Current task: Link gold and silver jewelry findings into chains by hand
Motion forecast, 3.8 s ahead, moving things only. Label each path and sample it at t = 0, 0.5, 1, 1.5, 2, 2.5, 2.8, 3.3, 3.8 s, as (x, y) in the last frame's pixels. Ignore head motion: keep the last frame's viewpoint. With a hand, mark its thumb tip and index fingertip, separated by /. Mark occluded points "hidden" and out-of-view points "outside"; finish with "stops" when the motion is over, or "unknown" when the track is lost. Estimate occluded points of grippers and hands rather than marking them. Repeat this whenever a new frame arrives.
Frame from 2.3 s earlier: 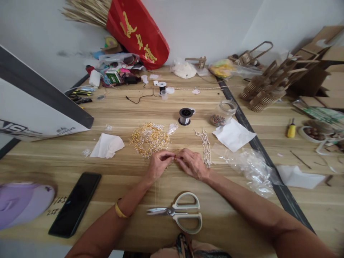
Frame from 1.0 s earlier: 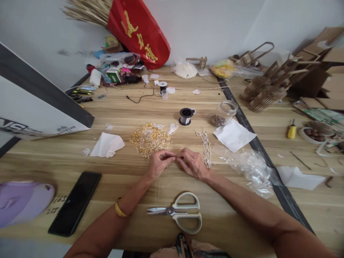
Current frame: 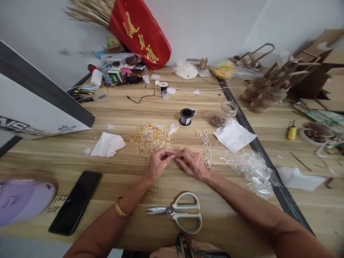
thin clear thread with gold and silver beads: (173, 161) (171, 160) (168, 166) (168, 166) (168, 162) (174, 159) stops
left hand: (175, 156)/(175, 155) (173, 153)/(176, 149) (170, 183)/(169, 187) (171, 184)/(168, 187) (173, 154)/(172, 156) (177, 151)/(175, 151) stops
right hand: (178, 161)/(175, 159) (179, 159)/(178, 159) (180, 158)/(178, 159) (179, 159)/(178, 159) (183, 156)/(182, 156) (184, 155)/(182, 156) (183, 156)/(182, 157) stops

